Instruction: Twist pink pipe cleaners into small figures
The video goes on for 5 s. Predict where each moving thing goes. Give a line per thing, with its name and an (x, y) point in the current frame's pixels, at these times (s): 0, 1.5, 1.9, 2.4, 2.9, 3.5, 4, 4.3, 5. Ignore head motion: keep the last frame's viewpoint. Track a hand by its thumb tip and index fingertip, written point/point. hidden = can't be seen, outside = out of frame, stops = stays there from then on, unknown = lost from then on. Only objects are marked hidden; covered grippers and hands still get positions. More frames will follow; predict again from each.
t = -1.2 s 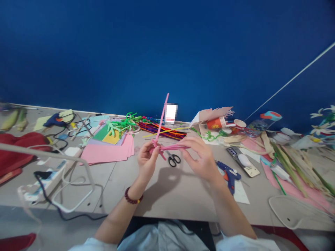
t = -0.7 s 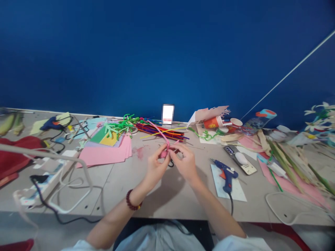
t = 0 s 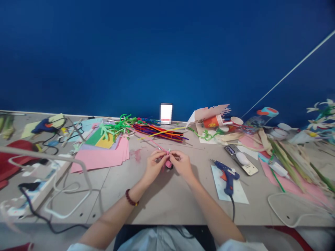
left hand: (168, 157)/(169, 155) (166, 155)/(167, 153) (168, 157)/(168, 157) (170, 160)/(169, 162) (168, 159)/(166, 159) (167, 161)/(169, 162) (167, 159)/(166, 159) (160, 152)/(161, 152) (165, 156)/(166, 155)
right hand: (169, 156)/(168, 156) (173, 152)/(175, 153) (169, 155)/(172, 156) (170, 157)/(172, 156) (170, 157)/(168, 158) (168, 162)/(170, 162) (174, 160)/(176, 162) (180, 148)/(182, 150) (167, 157)/(167, 155)

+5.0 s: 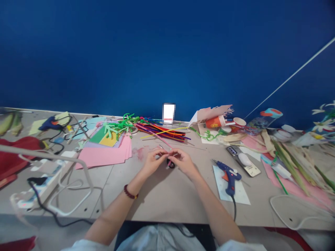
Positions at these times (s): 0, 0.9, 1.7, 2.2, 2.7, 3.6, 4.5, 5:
left hand: (167, 154)/(168, 154) (169, 158)/(169, 159) (168, 156)/(167, 155) (167, 157)/(169, 156) (168, 156)/(169, 156) (169, 157)/(170, 157) (174, 162)/(176, 154) (171, 158)/(175, 151)
right hand: (169, 156)/(169, 154) (169, 158)/(172, 160) (169, 156)/(169, 155) (171, 156)/(169, 157) (172, 155)/(169, 158) (186, 147)/(183, 146) (188, 146)/(188, 151) (189, 148)/(186, 152)

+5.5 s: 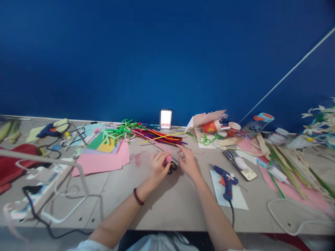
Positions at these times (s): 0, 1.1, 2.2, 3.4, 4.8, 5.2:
pink pipe cleaner bunch: (167, 157) (165, 158) (162, 149) (167, 155) (170, 175) (177, 171)
yellow pipe cleaner: (162, 137) (165, 136) (169, 134) (169, 133) (168, 137) (170, 133)
right hand: (180, 155)/(176, 147) (175, 156)/(173, 156) (178, 155)/(174, 155) (173, 156)/(171, 157) (171, 158)/(171, 158) (173, 155)/(173, 156)

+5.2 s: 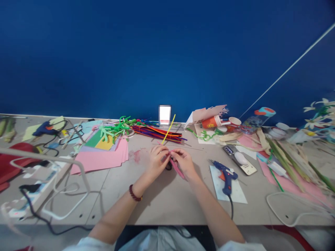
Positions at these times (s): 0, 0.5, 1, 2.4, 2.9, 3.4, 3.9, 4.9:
pink pipe cleaner bunch: (176, 167) (161, 169) (165, 152) (168, 150) (167, 155) (170, 164) (172, 167) (174, 167)
left hand: (169, 155)/(171, 154) (171, 159)/(172, 164) (172, 156)/(174, 155) (167, 155)/(167, 146) (167, 155)/(170, 154) (169, 155)/(168, 159) (170, 154)/(171, 157) (166, 153)/(168, 152)

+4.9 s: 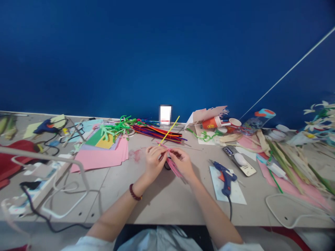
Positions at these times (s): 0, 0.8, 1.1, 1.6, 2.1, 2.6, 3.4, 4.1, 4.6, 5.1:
left hand: (166, 153)/(168, 152) (167, 153)/(169, 153) (166, 154)/(170, 154) (166, 153)/(169, 152) (170, 157)/(174, 157) (167, 152)/(169, 151) (169, 152)/(170, 147) (168, 150)/(168, 149) (170, 152)/(170, 152) (170, 153)/(170, 149)
right hand: (170, 153)/(169, 152) (173, 153)/(170, 154) (172, 155)/(169, 157) (172, 153)/(171, 158) (177, 149)/(175, 154) (177, 151)/(175, 156) (175, 151)/(174, 151) (172, 154)/(170, 152) (173, 153)/(173, 156) (174, 151)/(174, 153)

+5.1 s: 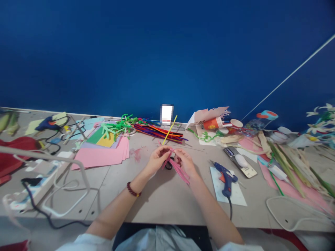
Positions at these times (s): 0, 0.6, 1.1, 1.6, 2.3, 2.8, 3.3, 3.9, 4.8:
pink pipe cleaner bunch: (177, 167) (167, 173) (165, 175) (165, 175) (164, 177) (158, 179) (160, 179) stops
left hand: (171, 152)/(171, 149) (170, 151)/(169, 150) (169, 156)/(168, 156) (169, 155)/(168, 155) (170, 157)/(169, 157) (172, 155)/(168, 157) (172, 155)/(170, 154) (169, 157)/(169, 160) (171, 152)/(170, 152)
right hand: (175, 151)/(175, 153) (173, 151)/(173, 153) (174, 152)/(173, 154) (173, 151)/(173, 154) (173, 154)/(170, 155) (172, 156)/(168, 155) (173, 152)/(172, 154) (171, 157)/(168, 157) (174, 151)/(173, 153)

